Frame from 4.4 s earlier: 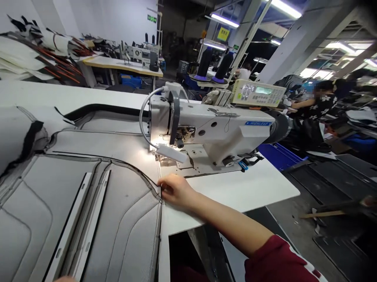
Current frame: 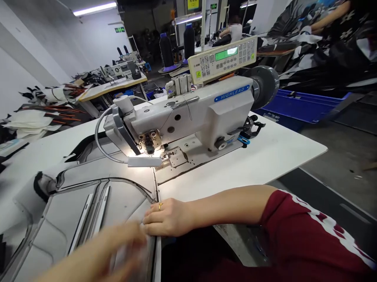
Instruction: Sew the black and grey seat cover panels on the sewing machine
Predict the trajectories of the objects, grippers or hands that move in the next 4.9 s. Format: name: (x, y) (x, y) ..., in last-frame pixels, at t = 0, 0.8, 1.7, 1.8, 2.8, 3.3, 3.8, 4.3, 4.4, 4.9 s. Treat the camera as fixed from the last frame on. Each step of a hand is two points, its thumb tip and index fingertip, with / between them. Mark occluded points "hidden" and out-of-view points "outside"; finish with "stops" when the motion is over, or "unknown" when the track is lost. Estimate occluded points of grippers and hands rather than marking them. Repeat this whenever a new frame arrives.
grey and black seat cover: (94, 211) (101, 213) (105, 214) (105, 211) (110, 203) (110, 203) (110, 203) (102, 213) (103, 210) (104, 214)
long white plastic edge strip: (158, 251) (161, 266) (163, 262) (162, 258) (161, 248) (161, 249) (163, 243) (164, 261) (165, 259) (168, 258)
left hand: (139, 226)/(149, 217) (150, 201)/(153, 197) (146, 201)/(152, 198) (146, 201)/(152, 198) (149, 199)/(153, 194) (149, 198)/(152, 194) (150, 197)/(153, 194) (148, 185)/(148, 175) (148, 184)/(149, 173) (150, 181)/(152, 172)
right hand: (148, 230)/(147, 228) (160, 236)/(169, 239) (160, 222)/(165, 224) (160, 221)/(165, 223) (160, 221)/(164, 224) (160, 221)/(164, 225) (156, 212)/(159, 216) (158, 223)/(161, 226) (158, 222)/(162, 227) (163, 225)/(168, 231)

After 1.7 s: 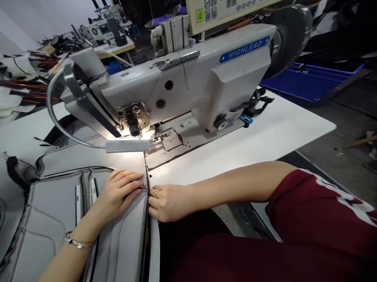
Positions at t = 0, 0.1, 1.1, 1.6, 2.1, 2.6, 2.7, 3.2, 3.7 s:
grey and black seat cover: (85, 205) (85, 203) (90, 194) (90, 194) (89, 194) (83, 204) (83, 202) (84, 206) (86, 206)
long white plastic edge strip: (155, 247) (153, 243) (152, 234) (152, 235) (153, 231) (156, 246) (156, 244) (159, 245) (159, 242)
left hand: (135, 188)/(142, 185) (136, 188)/(142, 184) (139, 186)/(143, 181) (139, 184)/(143, 180) (140, 184)/(143, 180) (137, 171)/(138, 160) (138, 170)/(138, 158) (140, 167)/(142, 156) (141, 165)/(144, 158)
right hand: (151, 209)/(157, 210) (151, 207)/(157, 208) (151, 207)/(156, 210) (151, 207)/(156, 211) (145, 201)/(150, 204) (149, 210)/(152, 213) (149, 209)/(153, 213) (154, 212)/(159, 218) (154, 209)/(160, 214)

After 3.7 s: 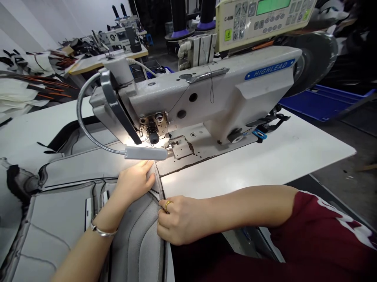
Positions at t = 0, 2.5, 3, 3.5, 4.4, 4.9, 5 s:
grey and black seat cover: (96, 211) hidden hidden (110, 204) (99, 211) (97, 205) (97, 205)
long white plastic edge strip: (170, 260) hidden hidden (173, 279) (172, 273) (171, 265) (171, 265)

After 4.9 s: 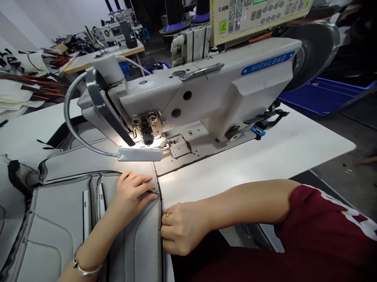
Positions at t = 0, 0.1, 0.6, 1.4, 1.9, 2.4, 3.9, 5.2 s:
grey and black seat cover: (93, 208) (93, 208) (96, 197) (95, 193) (97, 189) (98, 182) (96, 173) (98, 170)
long white plastic edge strip: (168, 265) (169, 265) (165, 254) (165, 247) (163, 241) (161, 235) (161, 232) (159, 217)
left hand: (155, 192)/(154, 189) (154, 191)/(153, 189) (154, 182)/(151, 180) (149, 178)/(151, 172) (149, 175)/(151, 168) (149, 167)/(150, 165) (151, 177)/(154, 180) (142, 171)/(150, 166)
right hand: (165, 238)/(177, 238) (165, 236)/(177, 237) (163, 224)/(174, 228) (162, 216)/(171, 222) (162, 212)/(170, 217) (161, 208)/(170, 214) (158, 206)/(164, 211) (156, 197)/(159, 199)

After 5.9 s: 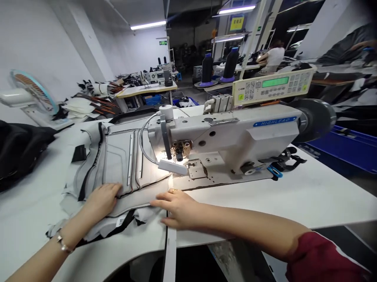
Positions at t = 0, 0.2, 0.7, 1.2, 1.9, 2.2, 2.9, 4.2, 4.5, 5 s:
grey and black seat cover: (121, 171) (119, 174) (117, 169) (126, 161) (126, 167) (126, 167) (132, 180) (122, 188) (122, 191) (117, 190)
long white plastic edge strip: (171, 243) (169, 247) (166, 250) (166, 250) (168, 239) (169, 235) (168, 232) (170, 242) (172, 244) (175, 245)
left hand: (110, 194)/(119, 188) (107, 180)/(111, 184) (115, 178)/(115, 182) (111, 184)/(113, 190) (150, 178)/(169, 177) (149, 181)/(169, 178) (166, 184)/(169, 185) (169, 187)/(172, 180) (171, 189)/(173, 180) (174, 185)/(176, 178)
right hand: (161, 223)/(151, 205) (152, 223)/(145, 206) (130, 215)/(132, 191) unknown

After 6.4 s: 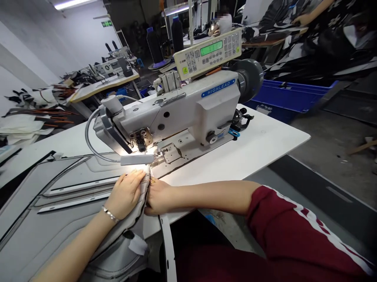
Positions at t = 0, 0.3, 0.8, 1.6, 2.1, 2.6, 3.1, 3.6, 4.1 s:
grey and black seat cover: (82, 205) (82, 208) (87, 206) (103, 190) (96, 193) (82, 202) (88, 200) (93, 195) (97, 191)
long white plastic edge strip: (167, 235) (170, 242) (157, 235) (157, 215) (156, 212) (159, 240) (162, 233) (158, 230) (158, 221)
left hand: (137, 183)/(144, 173) (140, 186)/(147, 176) (143, 187)/(148, 178) (145, 178)/(149, 170) (144, 169)/(145, 173) (118, 206)/(135, 196) (142, 186)/(145, 184) (147, 183)/(151, 174) (147, 174)/(149, 168)
right hand: (142, 211)/(141, 194) (153, 217)/(152, 211) (154, 208)/(159, 210) (155, 194)/(158, 198) (153, 190)/(153, 190) (141, 219)/(143, 207) (160, 209)/(160, 210) (155, 206)/(161, 210) (155, 198)/(159, 201)

